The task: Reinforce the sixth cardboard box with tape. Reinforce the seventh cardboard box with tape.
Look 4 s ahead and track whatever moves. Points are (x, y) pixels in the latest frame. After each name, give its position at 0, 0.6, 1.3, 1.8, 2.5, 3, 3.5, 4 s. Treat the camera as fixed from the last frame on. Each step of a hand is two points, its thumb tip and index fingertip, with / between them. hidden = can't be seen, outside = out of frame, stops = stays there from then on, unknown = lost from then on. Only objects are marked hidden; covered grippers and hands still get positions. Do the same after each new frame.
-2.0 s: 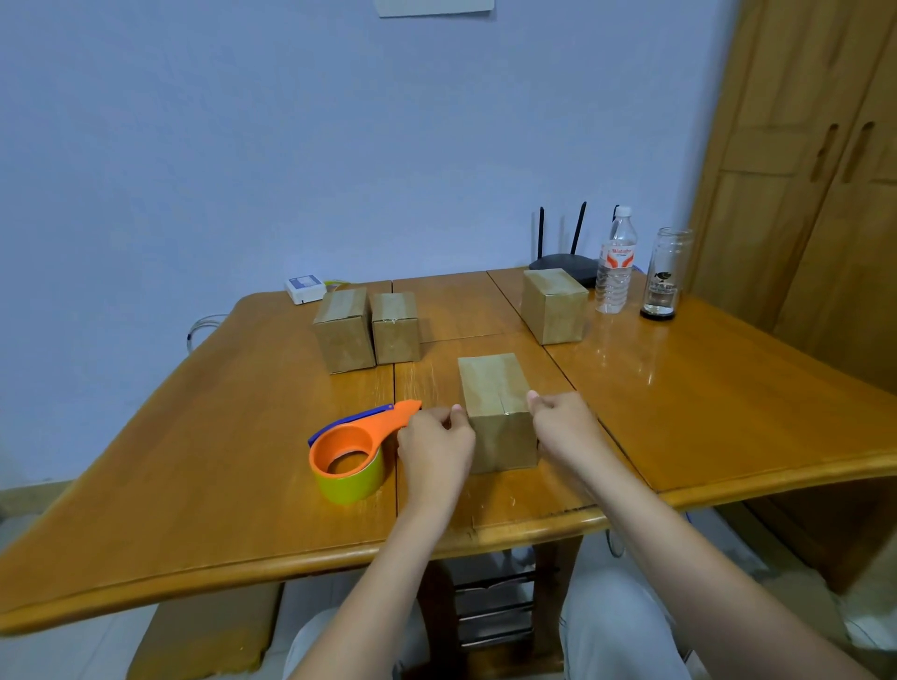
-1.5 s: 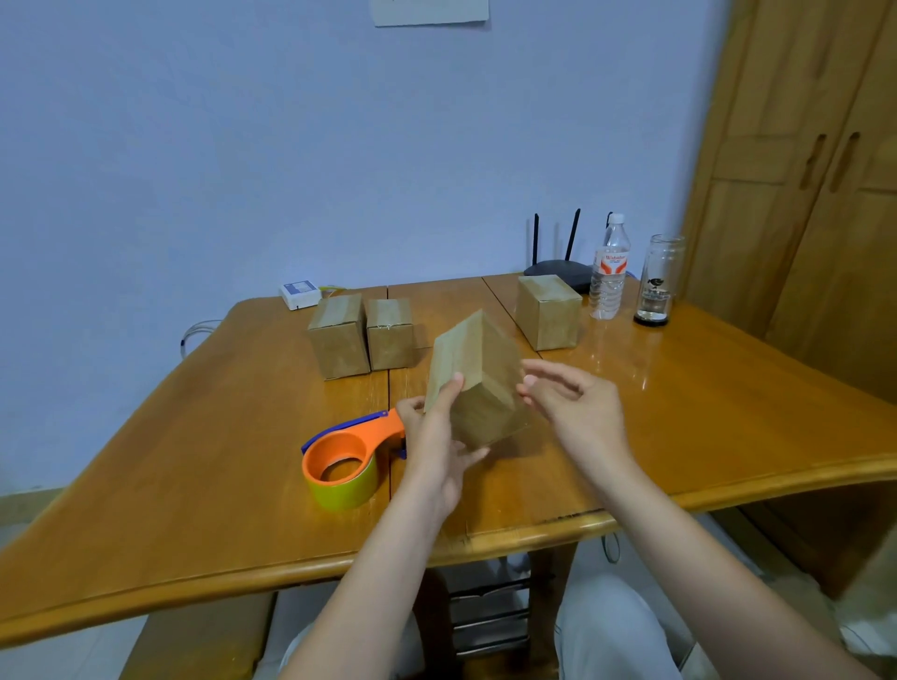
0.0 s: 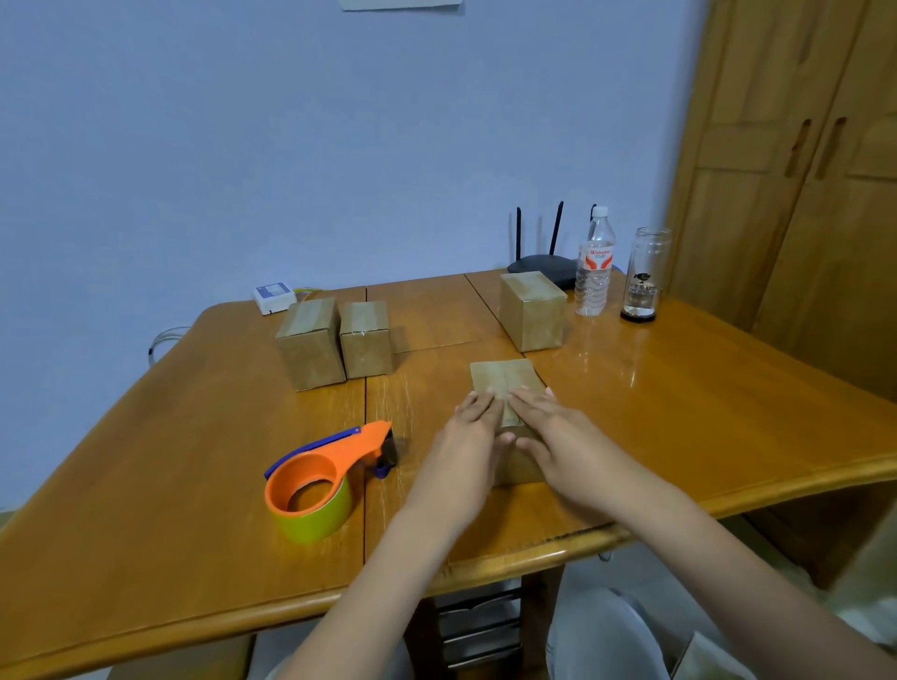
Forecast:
small taped cardboard box: (510, 418) (486, 348) (492, 320) stops
small taped cardboard box: (366, 338) (366, 338) (366, 338) (366, 338) (362, 333) (409, 313) (476, 404) (475, 432)
left hand: (504, 428)/(498, 387) (478, 352)/(486, 341) (485, 320)/(497, 308) (381, 292)/(381, 280) (333, 326)/(327, 315) (377, 315)/(369, 299) (448, 360)/(439, 346) (453, 401)/(455, 376)
right hand: (518, 428)/(508, 381) (518, 350)/(516, 301) (536, 325)/(524, 294) (401, 310)/(418, 284) (345, 343)/(347, 315) (386, 315)/(391, 294) (455, 417)/(448, 379) (462, 364)/(472, 337)

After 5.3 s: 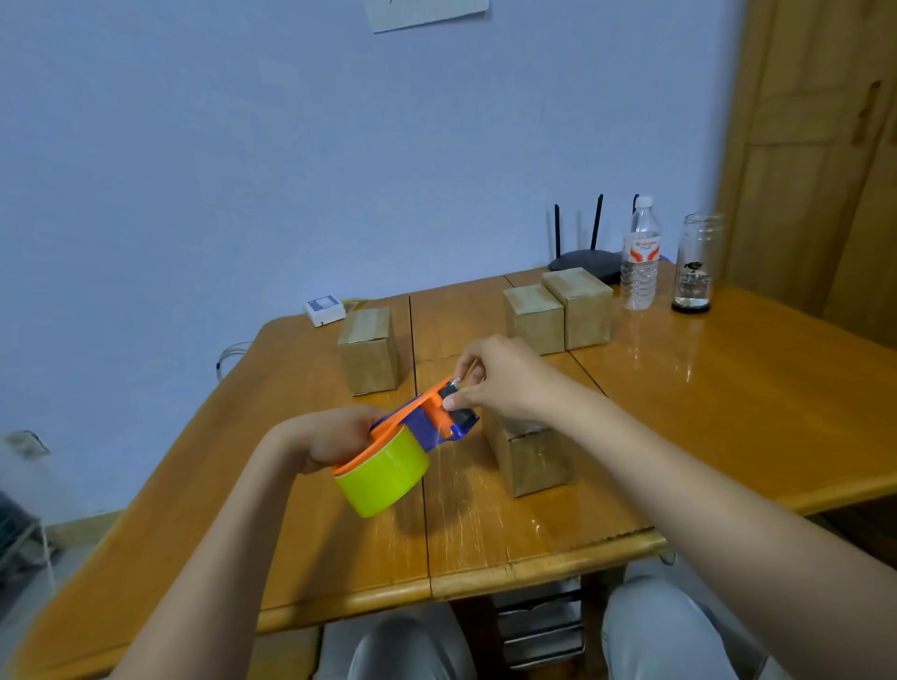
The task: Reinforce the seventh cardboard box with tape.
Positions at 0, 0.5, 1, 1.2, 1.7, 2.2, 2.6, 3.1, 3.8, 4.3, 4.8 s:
orange and blue tape dispenser with yellow-green roll: (398, 447) (402, 445) (373, 445) (369, 440) (381, 432) (417, 440) (441, 451) (439, 454) stops
left hand: (397, 454)/(408, 448) (399, 465)/(411, 443) (366, 460)/(377, 454) (358, 451)/(362, 443) (380, 435)/(376, 432) (382, 427)/(413, 412) (409, 444)/(434, 421) (408, 447)/(435, 421) (406, 446)/(433, 420) (401, 462)/(432, 429) (398, 456)/(431, 428)
right hand: (441, 401)/(456, 380) (467, 397)/(480, 395) (517, 360)/(531, 363) (529, 373)/(531, 378) (555, 391)/(544, 386) (578, 400)/(576, 385) (595, 412)/(598, 406) (589, 409)/(594, 404) (587, 405)/(592, 405) (580, 421)/(585, 420) (553, 373)/(556, 342)

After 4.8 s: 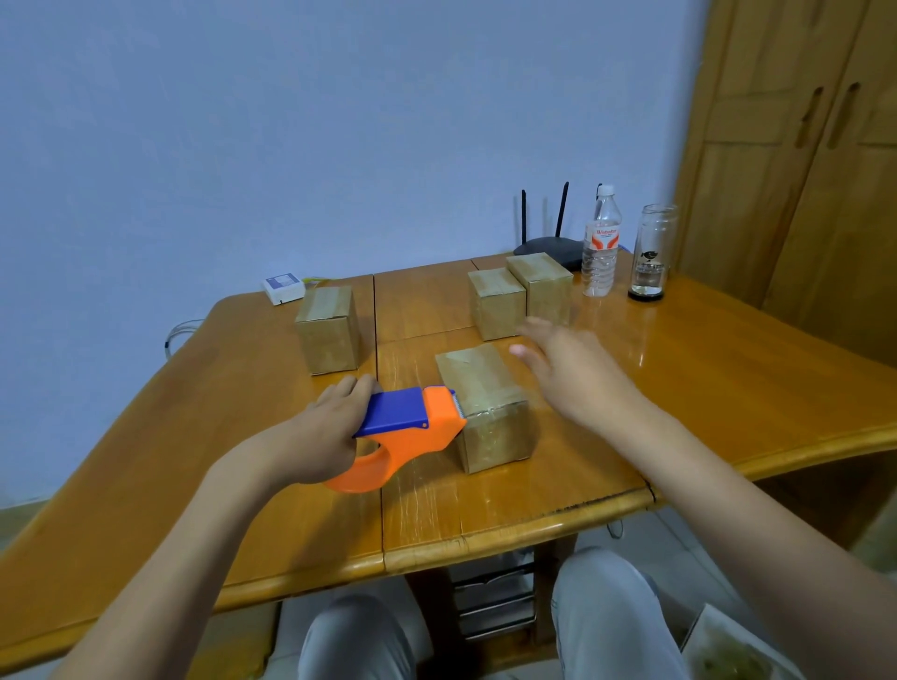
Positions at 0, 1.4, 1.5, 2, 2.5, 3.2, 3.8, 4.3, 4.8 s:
orange and blue tape dispenser with yellow-green roll: (392, 436) (366, 446) (374, 438) (330, 449) (324, 439) stops
left hand: (354, 434)/(389, 405) (335, 419)/(376, 395) (353, 400)/(391, 377) (305, 412)/(301, 424) (304, 425)/(325, 407) (460, 413)/(465, 421) (444, 433)/(436, 417) (452, 439)/(438, 425) (456, 439)/(435, 423)
right hand: (510, 352)/(515, 322) (460, 438)/(461, 375) (460, 438)/(461, 375) (466, 434)/(457, 375) (477, 379)/(461, 357) (465, 396)/(468, 372) stops

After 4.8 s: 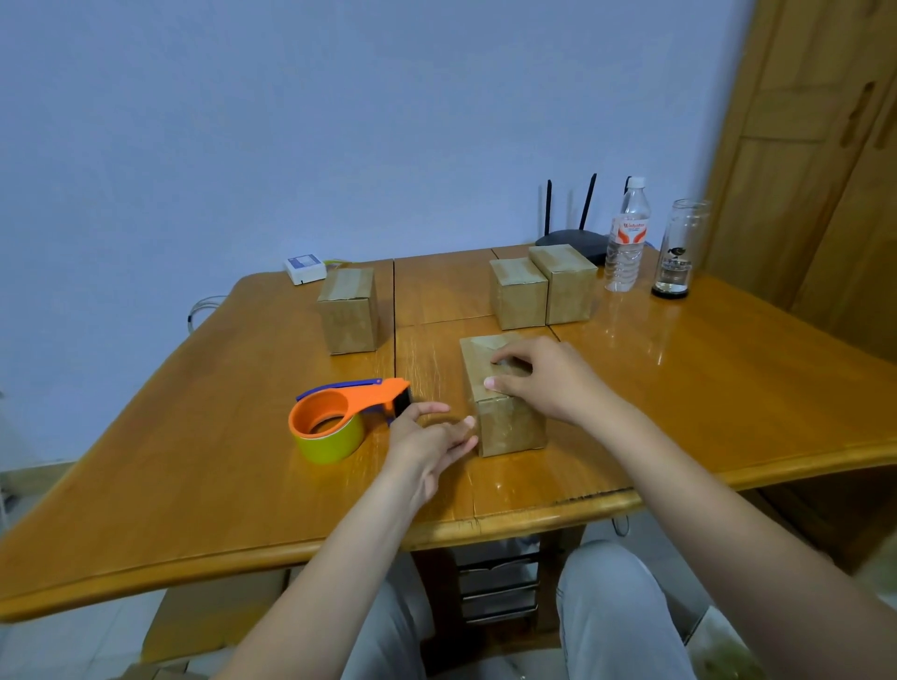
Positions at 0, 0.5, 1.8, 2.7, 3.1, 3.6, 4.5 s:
left hand: (474, 423)/(453, 406) (487, 351)/(505, 352) (472, 420)/(477, 380) (480, 412)/(475, 382) (484, 415)/(479, 388) (494, 406)/(480, 389) (496, 402)/(482, 394)
right hand: (483, 382)/(489, 355) (551, 357)/(546, 393) (538, 407)/(514, 374) (532, 410)/(522, 376) (530, 414)/(521, 376) (526, 404)/(522, 376) (523, 401)/(518, 385)

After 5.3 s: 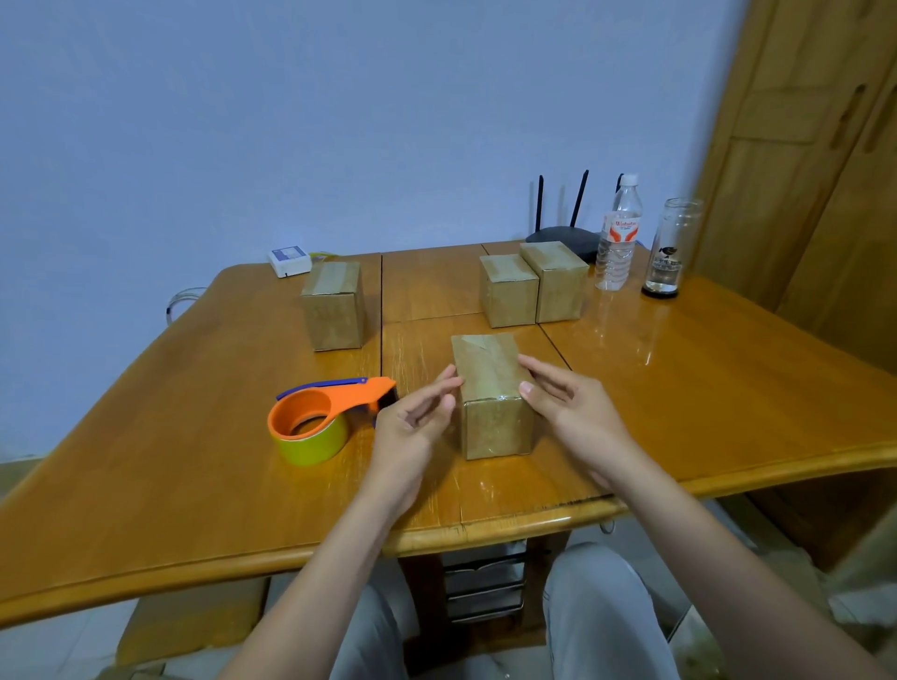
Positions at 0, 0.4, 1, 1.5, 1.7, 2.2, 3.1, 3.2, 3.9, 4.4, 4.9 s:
orange and blue tape dispenser with yellow-green roll: (322, 418) (322, 418) (322, 418) (322, 418) (322, 418) (322, 418) (322, 418) (322, 418) (325, 423) (332, 402) (335, 401)
left hand: (458, 399)/(461, 378) (456, 394)/(446, 372) (447, 390)/(455, 377) (491, 376)/(460, 363) (479, 384)/(462, 365) (476, 372)/(478, 377) (473, 362)/(476, 360) (475, 368)/(478, 369) (322, 421)/(330, 397) (333, 410)/(342, 410) (342, 422)/(374, 394)
right hand: (517, 386)/(517, 353) (513, 385)/(505, 359) (512, 380)/(501, 359) (489, 375)/(499, 359) (517, 371)/(523, 357) (463, 359)/(509, 388) (493, 350)/(513, 324) (494, 353)/(514, 327) (442, 351)/(459, 326) (363, 360)/(397, 348) (417, 347)/(423, 350)

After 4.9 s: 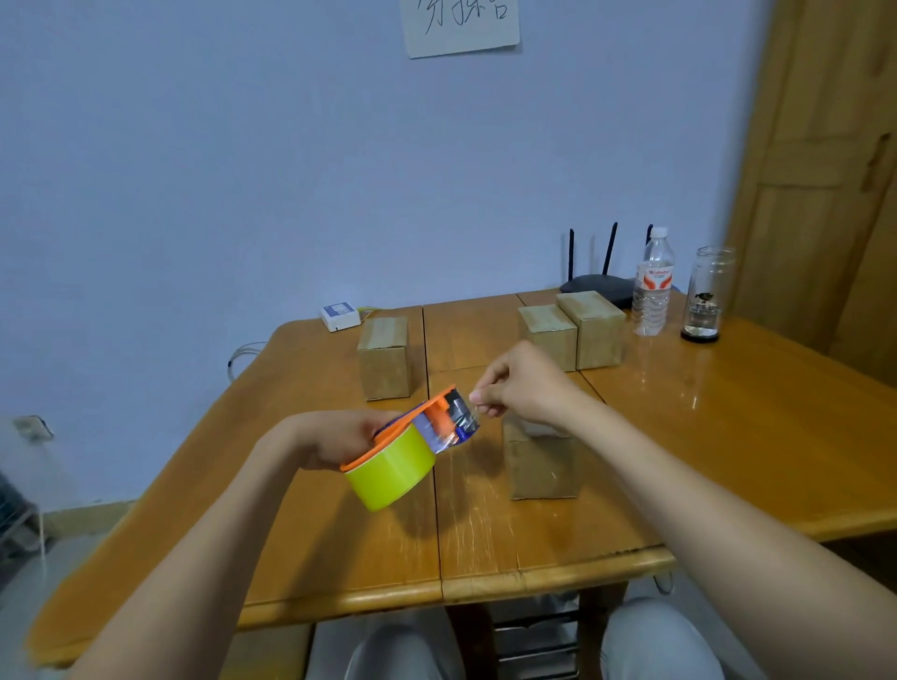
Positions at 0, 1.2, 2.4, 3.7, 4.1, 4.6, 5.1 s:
orange and blue tape dispenser with yellow-green roll: (404, 449) (375, 445) (431, 434) (438, 463) (436, 463) (431, 454) (407, 459)
left hand: (404, 468)/(431, 442) (370, 449)/(376, 439) (400, 423)/(428, 399) (419, 464)/(437, 426) (418, 469)/(434, 429) (408, 469)/(428, 423) (381, 447)/(416, 423)
right hand: (471, 397)/(476, 400) (578, 398)/(571, 401) (607, 429)/(610, 427) (591, 453)/(607, 433) (496, 455)/(500, 391) (493, 478)/(501, 403) (492, 480)/(501, 402)

